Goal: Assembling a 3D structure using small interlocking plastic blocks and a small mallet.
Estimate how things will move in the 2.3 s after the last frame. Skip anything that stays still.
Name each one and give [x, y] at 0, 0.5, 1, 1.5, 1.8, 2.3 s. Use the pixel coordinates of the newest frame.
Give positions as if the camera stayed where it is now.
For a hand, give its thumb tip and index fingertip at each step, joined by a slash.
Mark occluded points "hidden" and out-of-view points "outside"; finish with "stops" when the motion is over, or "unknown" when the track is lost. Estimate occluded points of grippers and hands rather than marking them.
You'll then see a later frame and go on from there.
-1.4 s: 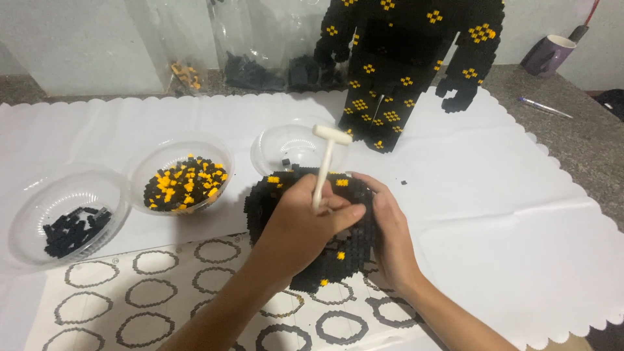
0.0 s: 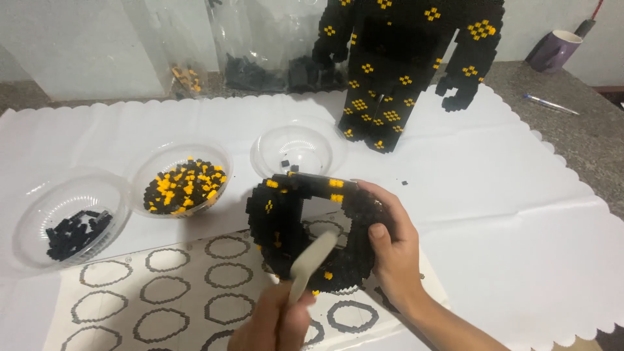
small white plastic mallet: [303, 273] [322, 280] [323, 273] [328, 275] [232, 291] [58, 321]
left hand: [299, 304]/[314, 299] [313, 312]/[318, 320] [321, 311]/[322, 294] [314, 312]/[325, 292] [222, 328]/[214, 306] [74, 328]/[75, 298]
right hand: [375, 223]/[358, 186] [378, 217]/[359, 184] [379, 217]/[360, 182] [379, 210]/[359, 183] [386, 207]/[360, 185] [375, 206]/[361, 186]

